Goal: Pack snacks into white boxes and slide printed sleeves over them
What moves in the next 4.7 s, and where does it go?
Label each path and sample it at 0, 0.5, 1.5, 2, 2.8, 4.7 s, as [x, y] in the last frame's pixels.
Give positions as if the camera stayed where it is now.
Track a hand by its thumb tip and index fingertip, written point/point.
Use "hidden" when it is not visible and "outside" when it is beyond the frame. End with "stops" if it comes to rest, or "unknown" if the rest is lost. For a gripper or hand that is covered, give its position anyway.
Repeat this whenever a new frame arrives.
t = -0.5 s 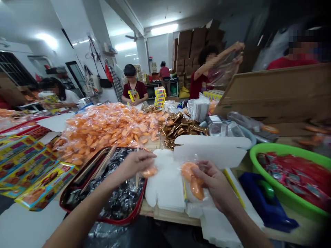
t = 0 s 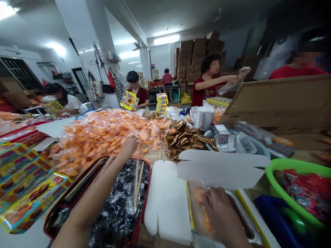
yellow printed snack box with white interior: [217, 200] [217, 200] [217, 200] [217, 200] [216, 199] [226, 231]
sealed tray of brown snacks: [242, 217] [242, 217] [242, 217] [226, 206] [231, 214] hidden
left hand: [139, 143]/[139, 141] [157, 142]/[155, 139] unknown
right hand: [205, 197]/[205, 196] [206, 199]/[202, 190] [209, 201]/[203, 191] [223, 209]/[216, 200] [249, 213]/[240, 204] outside/[257, 229]

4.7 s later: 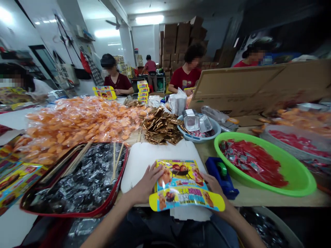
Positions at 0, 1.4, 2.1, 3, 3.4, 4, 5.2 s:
yellow printed snack box with white interior: [181, 183] [176, 165] stops
left hand: [160, 197]/[164, 172] [158, 162]/[160, 158] [159, 162]/[160, 157] [153, 153]/[150, 165] [154, 159]/[152, 155] [155, 167]/[154, 156] [152, 170]/[162, 170]
right hand: [199, 194]/[199, 177] [204, 150]/[199, 157] [200, 164]/[194, 154] [192, 168]/[194, 153] [192, 168]/[196, 155] [193, 157]/[195, 155] [195, 159]/[194, 156]

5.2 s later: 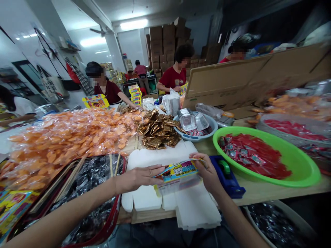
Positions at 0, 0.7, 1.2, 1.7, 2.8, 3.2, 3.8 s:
yellow printed snack box with white interior: [177, 174] [182, 173] [183, 172] [187, 169] [193, 170] stops
left hand: [152, 183]/[163, 182] [151, 187]/[164, 185] [174, 181]/[179, 171] [184, 181]/[185, 176] [184, 177]/[186, 177] [184, 178]/[186, 176] [183, 176]/[186, 174]
right hand: [196, 162]/[195, 159] [207, 165]/[197, 168] [199, 163]/[190, 159] [201, 156]/[197, 147] [234, 167]/[230, 165] [231, 179]/[234, 185] [238, 195]/[238, 200]

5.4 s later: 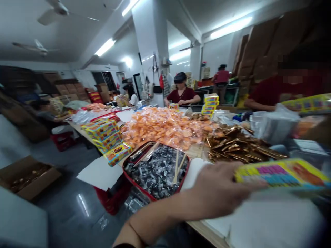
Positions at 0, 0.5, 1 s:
yellow printed snack box with white interior: [279, 186] [116, 148] [120, 148]
left hand: [245, 191]/[256, 181] [115, 152]/[121, 147] [129, 146]/[130, 139]

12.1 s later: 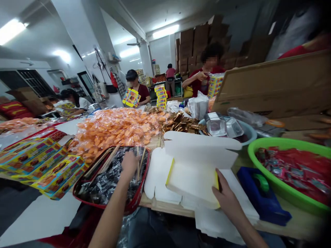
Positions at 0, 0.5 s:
thin wooden stick: [138, 161] [126, 138]
left hand: [143, 155]/[138, 157] [127, 145]/[126, 144]
right hand: [212, 185]/[215, 169] [208, 175]/[208, 160]

